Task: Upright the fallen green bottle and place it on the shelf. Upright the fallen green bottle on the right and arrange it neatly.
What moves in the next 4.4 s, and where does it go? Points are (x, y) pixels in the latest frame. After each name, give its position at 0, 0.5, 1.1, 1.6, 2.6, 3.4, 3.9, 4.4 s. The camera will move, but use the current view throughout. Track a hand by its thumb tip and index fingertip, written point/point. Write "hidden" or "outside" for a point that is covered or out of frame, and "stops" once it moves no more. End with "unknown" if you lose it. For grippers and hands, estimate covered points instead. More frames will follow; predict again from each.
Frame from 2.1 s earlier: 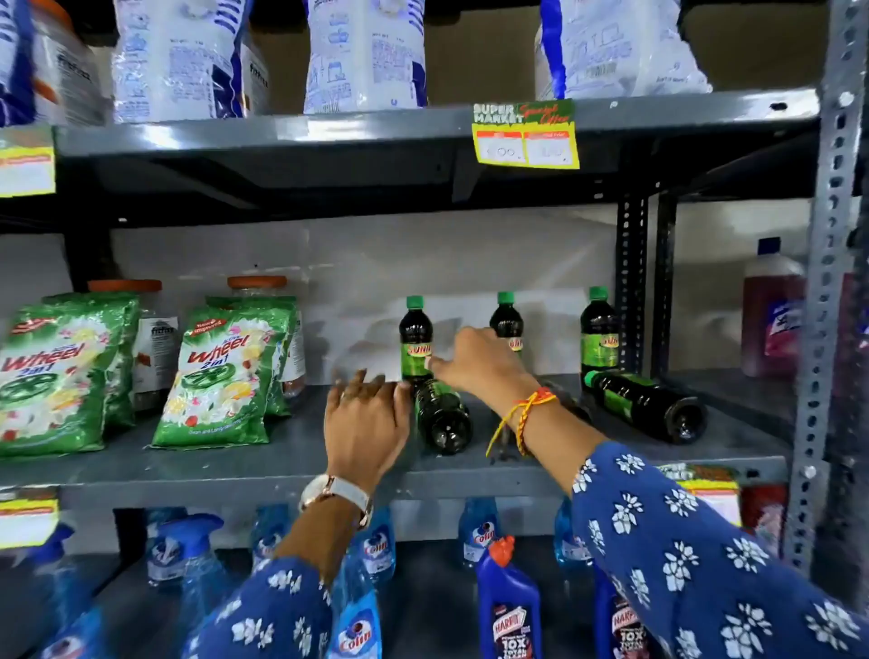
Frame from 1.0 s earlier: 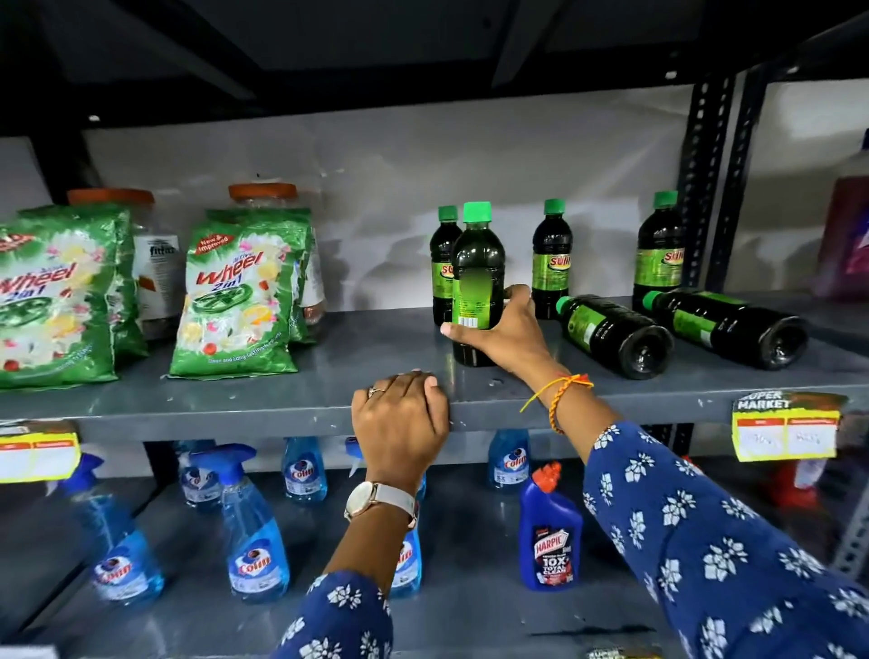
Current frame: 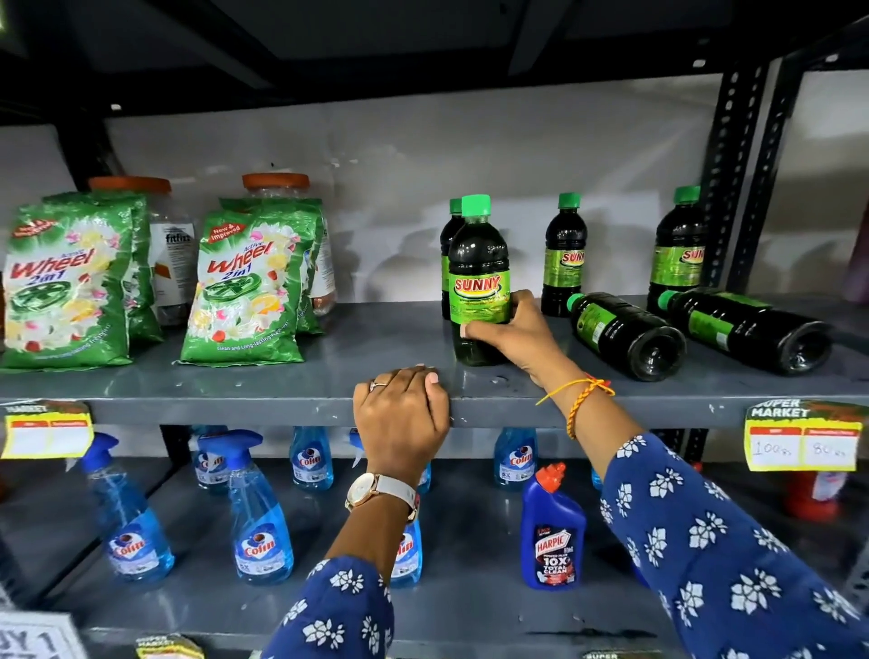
dark Sunny bottle with green cap and label: (625, 336) (625, 336) (625, 336) (625, 336) (602, 281) (611, 280) (628, 286) (643, 292)
left hand: (428, 376)/(430, 384) (427, 376)/(428, 391) (428, 377)/(429, 394) (476, 383)/(459, 360) (599, 379)/(583, 387) (599, 379)/(584, 385) (600, 380)/(584, 389) (596, 380)/(584, 394)
right hand: (461, 328)/(494, 302) (470, 349)/(491, 315) (466, 352)/(501, 320) (552, 276)/(593, 261) (578, 319)/(627, 283) (598, 317)/(632, 292) (615, 327)/(630, 304) (631, 339)/(641, 313)

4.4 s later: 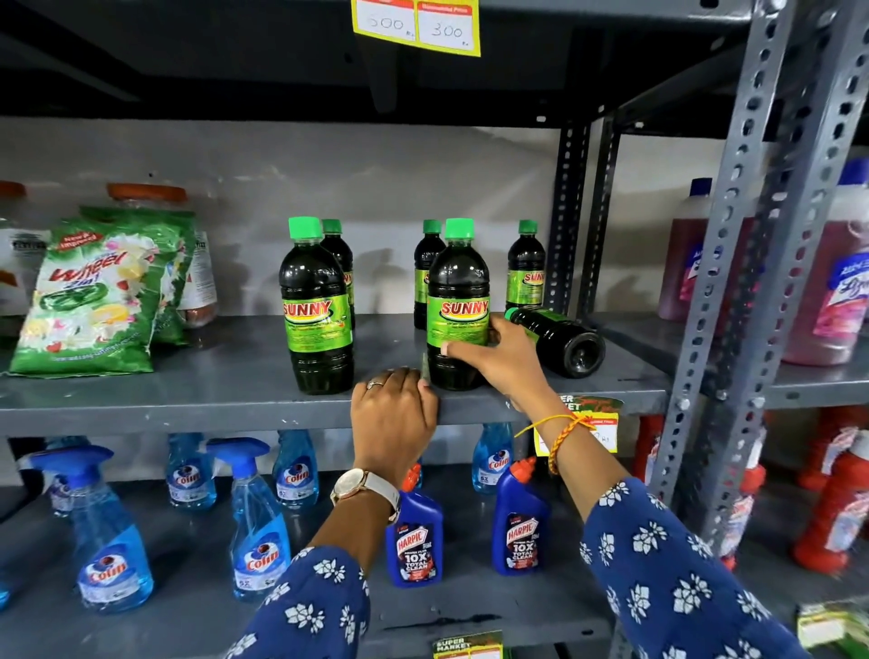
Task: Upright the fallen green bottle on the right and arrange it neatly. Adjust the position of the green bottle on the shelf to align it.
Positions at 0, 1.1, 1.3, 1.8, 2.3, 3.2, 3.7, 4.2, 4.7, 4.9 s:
dark Sunny bottle with green cap and label: (555, 340) (545, 339) (544, 334) (559, 298) (562, 296) (562, 296) (576, 300) (592, 305) stops
left hand: (418, 383)/(415, 397) (548, 390)/(537, 397) (557, 369)/(544, 387) (549, 353)/(527, 378) (557, 361)/(531, 382) (558, 361)/(535, 382) (562, 359)/(537, 380) (555, 359)/(529, 379) (441, 330)/(415, 291) (355, 336)/(244, 299)
right hand: (442, 347)/(456, 324) (517, 314)/(555, 309) (537, 335)/(559, 317) (543, 314)/(555, 299) (545, 324)/(575, 301) (554, 321)/(572, 302) (557, 334)/(575, 309) (571, 345)/(589, 320) (538, 325)/(572, 285) (442, 327)/(475, 297)

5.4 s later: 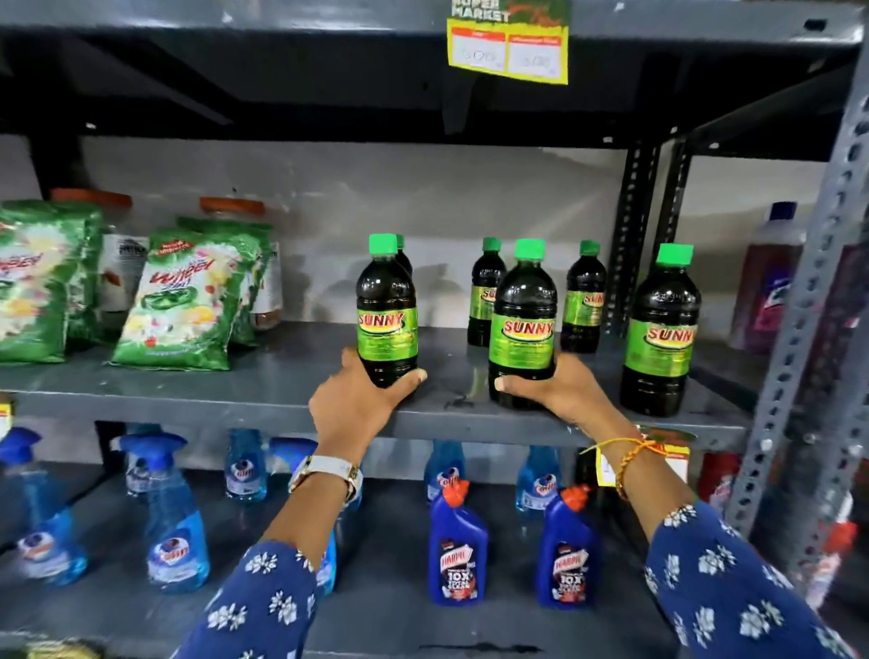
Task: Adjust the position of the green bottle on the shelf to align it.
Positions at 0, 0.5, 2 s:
left hand: (420, 369)/(361, 367) (419, 368)/(361, 370) (550, 384)/(492, 364)
right hand: (495, 385)/(502, 364) (495, 383)/(508, 360) (632, 391)/(632, 363)

